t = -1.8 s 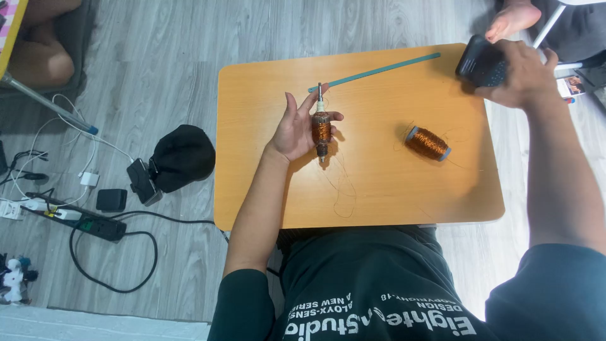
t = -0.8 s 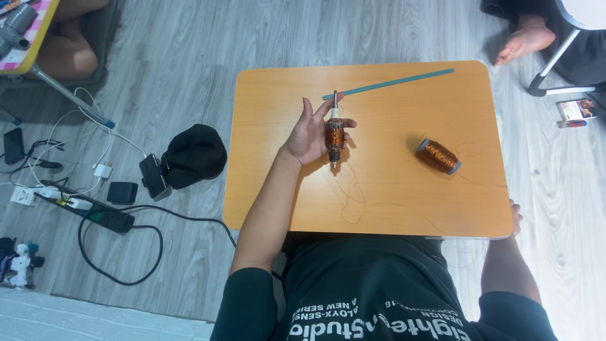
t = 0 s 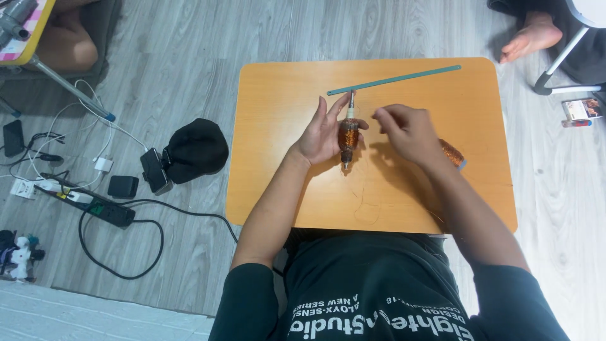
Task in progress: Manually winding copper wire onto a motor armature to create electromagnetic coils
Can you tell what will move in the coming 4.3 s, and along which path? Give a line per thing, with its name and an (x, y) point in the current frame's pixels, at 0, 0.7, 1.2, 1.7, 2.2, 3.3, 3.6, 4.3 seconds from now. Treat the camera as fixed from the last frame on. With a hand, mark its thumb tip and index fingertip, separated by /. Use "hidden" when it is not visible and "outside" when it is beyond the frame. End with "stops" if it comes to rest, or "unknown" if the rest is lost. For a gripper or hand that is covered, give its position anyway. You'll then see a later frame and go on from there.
copper-wound motor armature: (348, 134) (350, 142) (339, 122) (337, 114) (339, 137) (338, 140) (338, 145) (339, 150)
thin copper wire strand: (365, 185) (360, 172) (361, 160) (349, 168) (334, 186) (346, 194) (348, 190) (363, 164)
left hand: (318, 98)/(356, 93) (329, 99)/(366, 105) (311, 91)/(340, 87) (301, 91)/(329, 79) (323, 95)/(354, 94) (335, 99)/(358, 106) (340, 102)/(363, 109) (345, 109)/(368, 115)
right hand: (378, 111)/(375, 115) (387, 107)/(383, 107) (358, 144)/(359, 138) (350, 176)/(339, 165) (444, 108)/(471, 60) (368, 126)/(373, 117) (367, 125)/(368, 113) (373, 121)/(376, 122)

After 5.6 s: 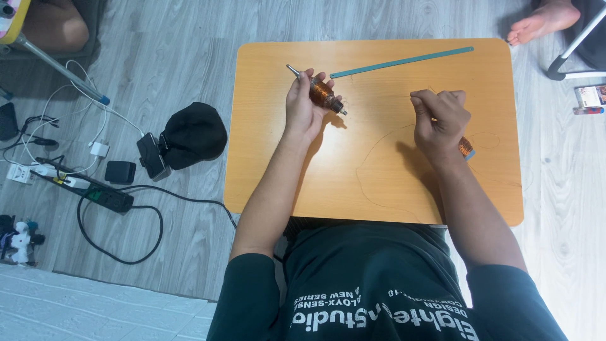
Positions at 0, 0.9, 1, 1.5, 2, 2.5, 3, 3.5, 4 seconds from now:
copper-wound motor armature: (320, 93) (296, 85) (302, 88) (324, 99) (304, 84) (302, 77) (284, 73) (312, 81) (337, 92)
thin copper wire strand: (379, 118) (392, 80) (396, 79) (419, 79) (424, 82) (431, 75) (408, 85) (389, 70) (382, 95)
left hand: (303, 72)/(312, 71) (278, 66)/(296, 58) (286, 64)/(304, 56) (321, 77)/(316, 51) (294, 69)/(281, 55) (284, 67)/(300, 62) (264, 68)/(270, 61) (299, 74)/(303, 68) (322, 80)/(330, 74)
right hand: (412, 96)/(411, 97) (451, 76)/(443, 90) (461, 72)/(454, 90) (518, 66)/(504, 94) (530, 69)/(510, 88) (560, 61)/(540, 87) (497, 100)/(495, 100) (420, 111)/(418, 100) (380, 99)/(371, 87)

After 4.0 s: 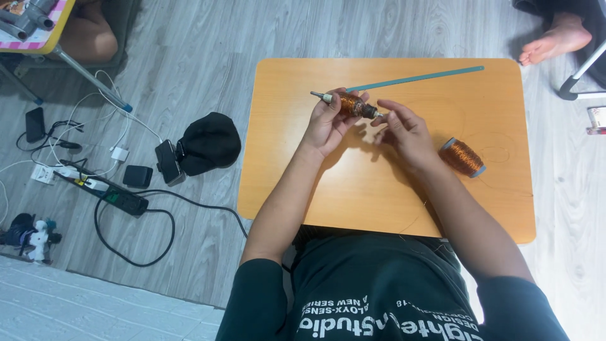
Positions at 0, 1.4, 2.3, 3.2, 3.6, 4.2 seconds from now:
copper-wound motor armature: (349, 105) (357, 122) (353, 129) (322, 106) (324, 105) (312, 100)
thin copper wire strand: (393, 109) (395, 119) (395, 127) (394, 113) (415, 111) (417, 113)
left hand: (336, 94)/(343, 88) (356, 120)/(365, 90) (365, 126)/(367, 96) (320, 89)/(314, 80) (324, 93)/(315, 77) (307, 86)/(299, 79)
right hand: (391, 114)/(382, 102) (460, 91)/(451, 90) (457, 94)/(450, 94) (470, 91)/(464, 90) (539, 81)/(526, 83) (520, 118)/(517, 111)

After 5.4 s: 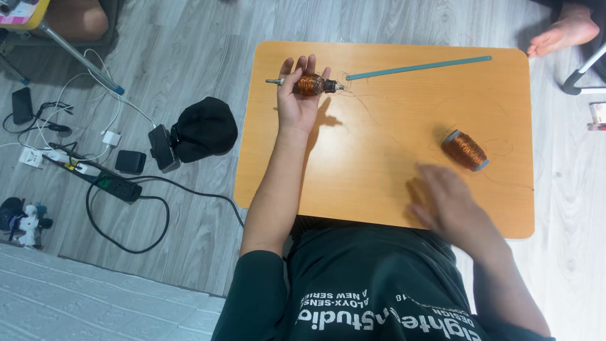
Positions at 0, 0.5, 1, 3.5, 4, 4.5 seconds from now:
copper-wound motor armature: (307, 84) (330, 94) (338, 98) (296, 89) (299, 90) (304, 91)
thin copper wire strand: (377, 123) (374, 107) (377, 105) (405, 175) stops
left hand: (301, 71)/(290, 63) (330, 81)/(320, 67) (338, 84)/(331, 68) (289, 69)/(292, 58) (297, 72)/(295, 60) (301, 73)/(299, 60)
right hand: (412, 207)/(418, 169) (352, 141)/(352, 127) (356, 121)/(357, 118) unknown

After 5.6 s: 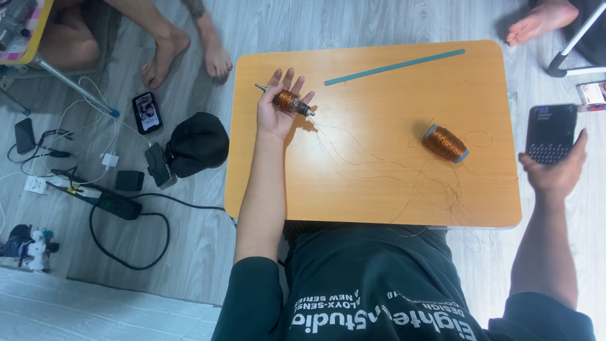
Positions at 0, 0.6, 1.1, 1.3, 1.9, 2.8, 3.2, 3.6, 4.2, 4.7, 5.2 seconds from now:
copper-wound motor armature: (287, 101) (287, 102) (289, 102) (291, 103) (312, 107) (321, 112) (322, 110) (297, 97) (299, 98) (316, 107) (331, 107)
black smartphone: (551, 134) (560, 90) (541, 23) (523, 16) hidden hidden hidden hidden hidden hidden hidden
thin copper wire strand: (388, 172) (388, 172) (388, 172) (388, 172) (388, 172) (360, 162) (361, 108) (345, 149) (346, 117) (357, 139) (356, 129)
left hand: (283, 85)/(280, 73) (284, 86)/(280, 73) (287, 86)/(283, 75) (288, 86)/(285, 75) (310, 90)/(309, 76) (320, 101)/(322, 75) (324, 99)/(321, 73) (289, 80)/(285, 70) (293, 84)/(289, 65) (313, 96)/(309, 68) (330, 100)/(329, 69)
right hand: (520, 154)/(586, 130) (528, 117)/(605, 85) (514, 62)/(580, 10) (500, 51)/outside (442, 32)/outside (350, 144)/(344, 135) (380, 104)/(374, 99) (356, 151)/(351, 154) (366, 105)/(356, 110) (336, 109)/(334, 118) (351, 97)/(345, 102)

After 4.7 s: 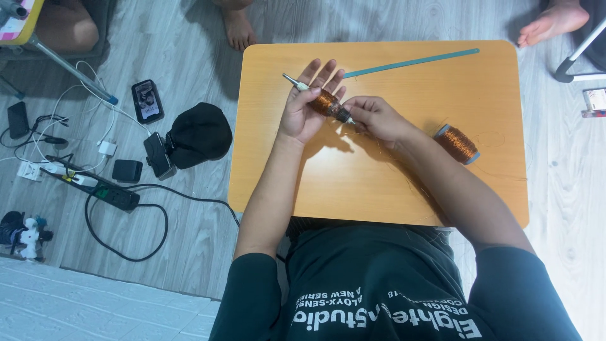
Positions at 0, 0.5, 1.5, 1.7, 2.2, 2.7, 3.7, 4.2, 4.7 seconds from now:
copper-wound motor armature: (324, 102) (339, 104) (336, 100) (335, 95) (330, 99) (325, 103) (325, 104) (328, 99) (340, 94)
thin copper wire strand: (367, 137) (367, 128) (361, 96) (371, 87) (375, 85) (376, 83) (346, 113) (347, 131) (366, 122)
left hand: (321, 91)/(319, 63) (339, 96)/(339, 64) (339, 86)/(346, 72) (329, 79)/(344, 70) (335, 86)/(346, 81) (329, 90)/(345, 86) (334, 93)/(343, 84) (335, 82)/(337, 76) (339, 82)/(337, 74)
right hand: (344, 106)/(341, 115) (359, 94)/(353, 99) (382, 89)/(374, 93) (401, 77)/(392, 81) (412, 68)/(408, 79) (419, 61)/(414, 73) (348, 118)/(346, 113) (351, 126)/(344, 125) (377, 99)/(365, 100)

